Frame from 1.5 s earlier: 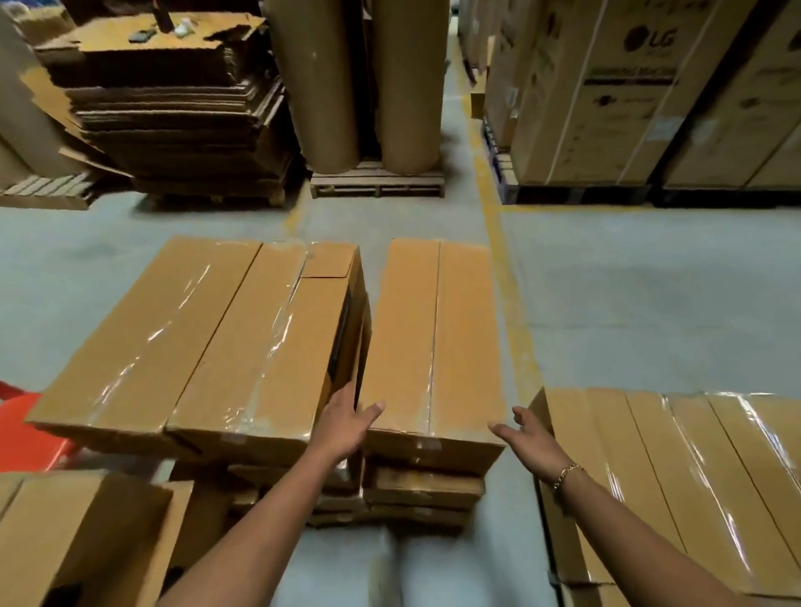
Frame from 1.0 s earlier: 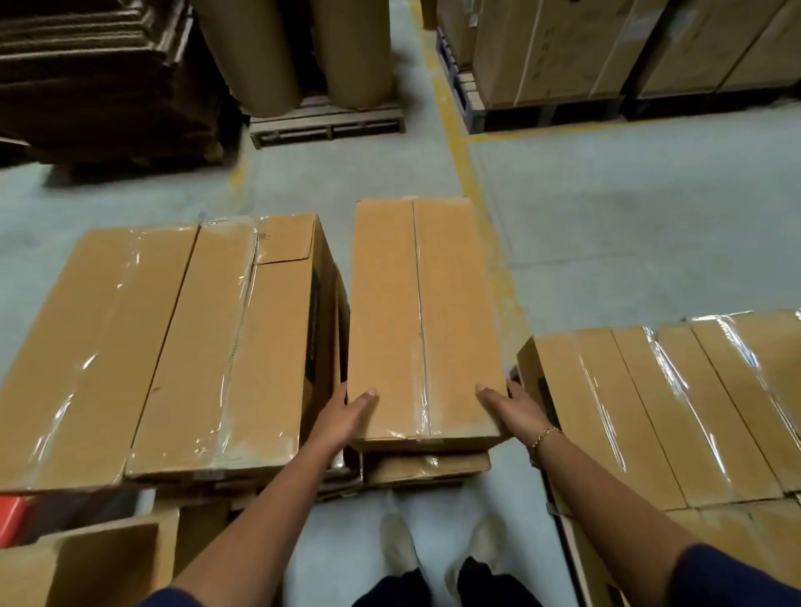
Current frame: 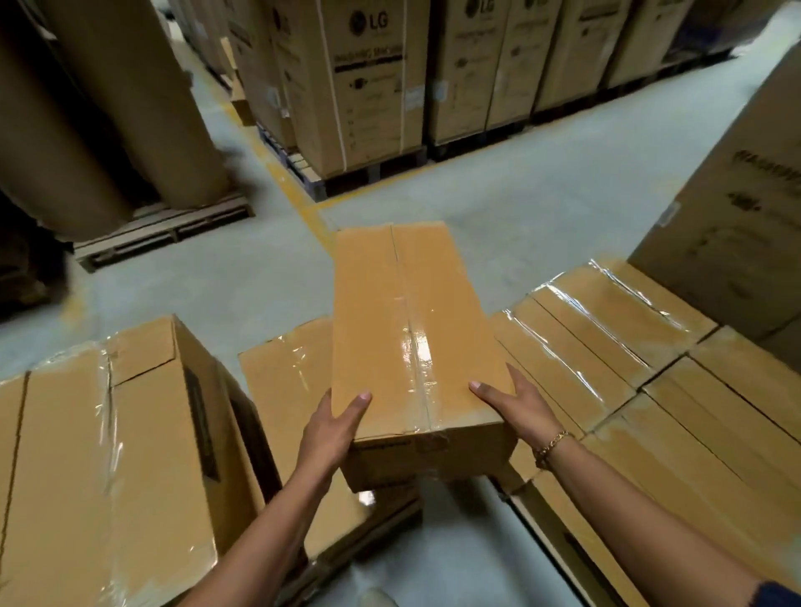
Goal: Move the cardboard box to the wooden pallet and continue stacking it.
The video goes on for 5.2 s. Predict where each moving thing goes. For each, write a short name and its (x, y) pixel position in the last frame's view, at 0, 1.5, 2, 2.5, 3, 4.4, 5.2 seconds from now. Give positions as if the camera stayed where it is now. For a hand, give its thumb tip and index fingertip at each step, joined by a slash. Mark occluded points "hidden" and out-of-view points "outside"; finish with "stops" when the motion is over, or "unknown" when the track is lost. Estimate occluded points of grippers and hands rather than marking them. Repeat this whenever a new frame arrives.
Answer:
brown cardboard box with clear tape: (416, 344) outside outside outside outside outside (712, 261)
left hand: (365, 388)/(342, 382) outside outside outside outside outside (723, 295)/(692, 302)
right hand: (470, 378)/(501, 357) outside outside outside outside outside (748, 278)/(738, 271)

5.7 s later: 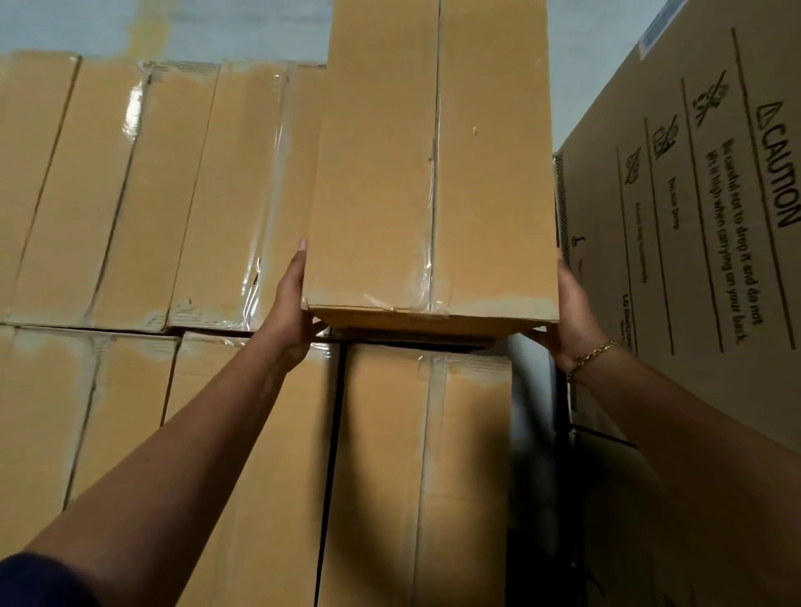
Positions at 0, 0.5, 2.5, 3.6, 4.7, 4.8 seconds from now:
brown cardboard box with clear tape: (434, 156) (431, 178) (426, 155) (453, 152) stops
left hand: (309, 250)/(338, 259) (321, 296)/(339, 290) (305, 239)/(334, 261) outside unknown
right hand: (550, 254)/(517, 264) (525, 310)/(509, 303) (564, 209)/(503, 239) (582, 574)/(700, 381) unknown

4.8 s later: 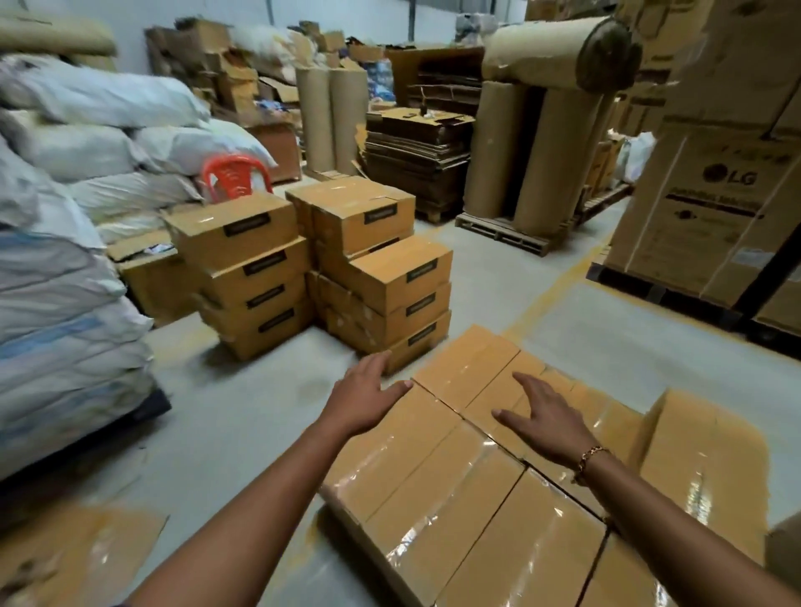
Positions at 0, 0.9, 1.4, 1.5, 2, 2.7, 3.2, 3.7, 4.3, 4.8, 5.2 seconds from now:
brown cardboard box with yellowish tape: (400, 272) (400, 272) (400, 272) (400, 272) (400, 272) (401, 272) (405, 273) (423, 246) (436, 248) (373, 283) (372, 328)
left hand: (409, 377)/(389, 349) (252, 242)/(247, 235) (271, 216)/(270, 214) (275, 213)/(276, 212) (328, 216)/(330, 218) (365, 250)/(359, 251) (368, 252)/(366, 256) (383, 214)/(383, 221) (389, 201)/(399, 214) (336, 223)/(352, 237) (332, 254)/(350, 270)
right hand: (493, 407)/(513, 369) (307, 259)/(327, 250) (305, 233)/(325, 233) (306, 229)/(326, 230) (349, 231)/(365, 235) (384, 261)/(397, 277) (386, 261)/(395, 268) (395, 226)/(405, 236) (383, 219)/(392, 233) (307, 244)/(309, 257) (294, 282)/(299, 305)

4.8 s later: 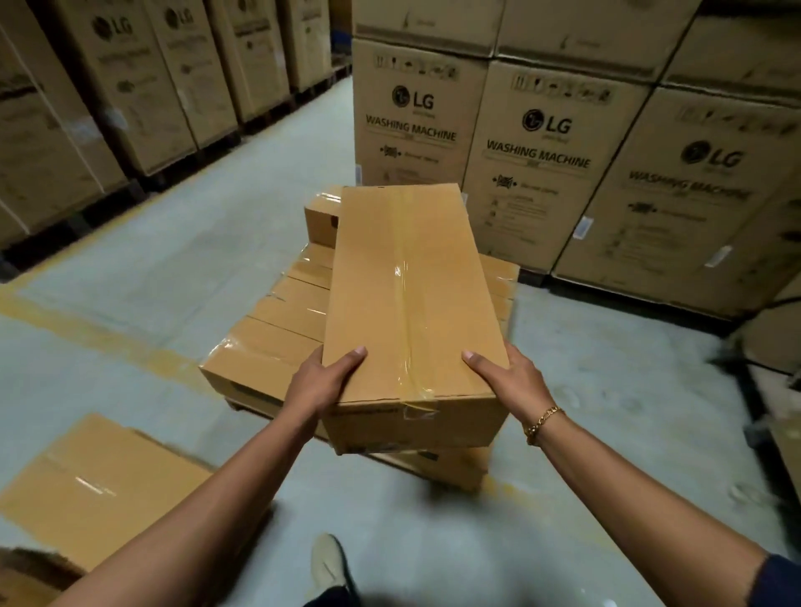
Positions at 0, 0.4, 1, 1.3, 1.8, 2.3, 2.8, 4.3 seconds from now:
brown cardboard box with yellowish tape: (411, 310) (489, 288) (511, 253) (522, 241) (515, 237) (477, 225) (431, 230) (398, 249)
left hand: (362, 343)/(343, 345) (464, 306)/(438, 312) (513, 254)/(487, 266) (539, 244)/(510, 256) (541, 228)/(506, 252) (503, 215)/(481, 242) (462, 221)/(443, 252) (443, 273)/(409, 273)
right hand: (467, 349)/(480, 343) (552, 318)/(556, 317) (573, 258)/(571, 261) (587, 234)/(581, 235) (571, 214)/(561, 218) (520, 198)/(510, 201) (467, 210)/(461, 209) (448, 255)/(429, 237)

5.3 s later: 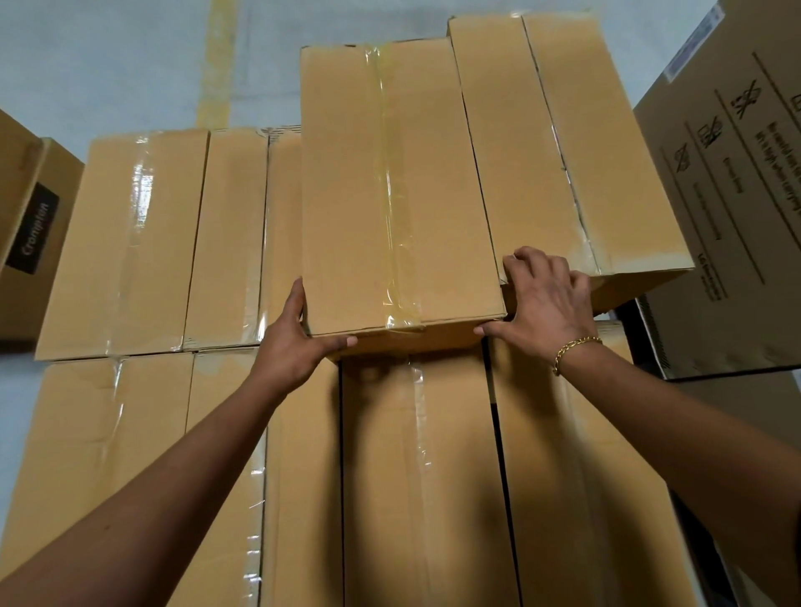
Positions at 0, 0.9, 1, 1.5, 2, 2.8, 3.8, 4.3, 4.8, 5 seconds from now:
brown cardboard box with yellowish tape: (394, 194) (393, 172) (393, 173) (392, 172) (394, 168) (388, 189) stops
left hand: (355, 338)/(300, 275) (350, 304)/(300, 245) (350, 304)/(298, 244) (353, 305)/(297, 246) (355, 304)/(305, 248) (202, 440)/(137, 305) unknown
right hand: (473, 327)/(507, 259) (470, 297)/(511, 260) (470, 296)/(510, 259) (470, 296)/(510, 260) (473, 296)/(511, 263) (491, 440)/(568, 287) unknown

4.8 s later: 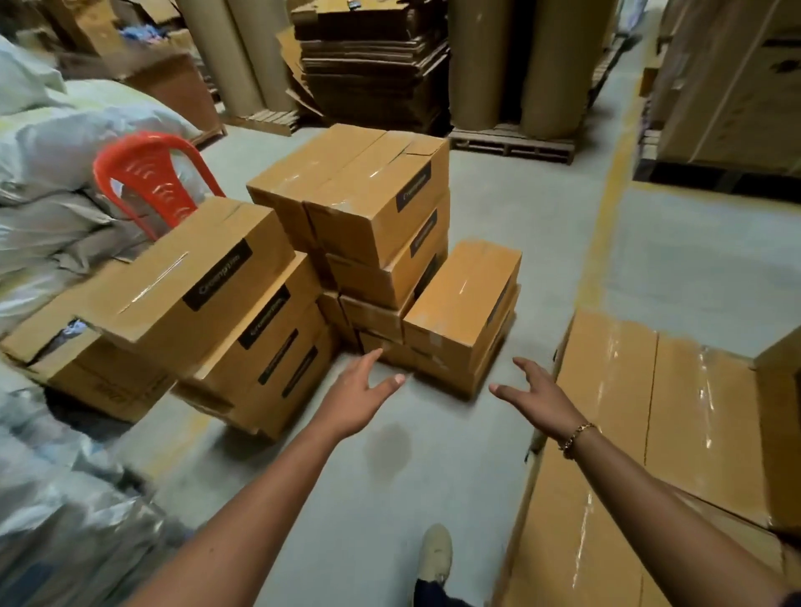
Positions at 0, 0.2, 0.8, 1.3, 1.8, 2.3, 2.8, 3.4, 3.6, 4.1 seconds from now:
brown cardboard box with clear tape: (464, 300) (464, 300) (464, 300) (473, 314) (476, 313) (497, 303) (559, 339) (603, 409) (599, 412) (592, 446)
left hand: (402, 374)/(382, 344) (403, 317)/(388, 301) (419, 276)/(410, 279) (429, 302)/(414, 305) (435, 286)/(427, 292) (447, 237)/(438, 250) (491, 247)/(476, 253) (528, 353)/(504, 361) (515, 381)/(484, 368) (496, 512)/(456, 466)
right hand: (490, 383)/(513, 355) (470, 334)/(493, 320) (461, 292)/(478, 298) (470, 321)/(486, 332) (476, 298)/(483, 311) (493, 258)/(505, 277) (543, 283)/(581, 325) (630, 431)/(673, 469) (635, 479)/(671, 506) outside

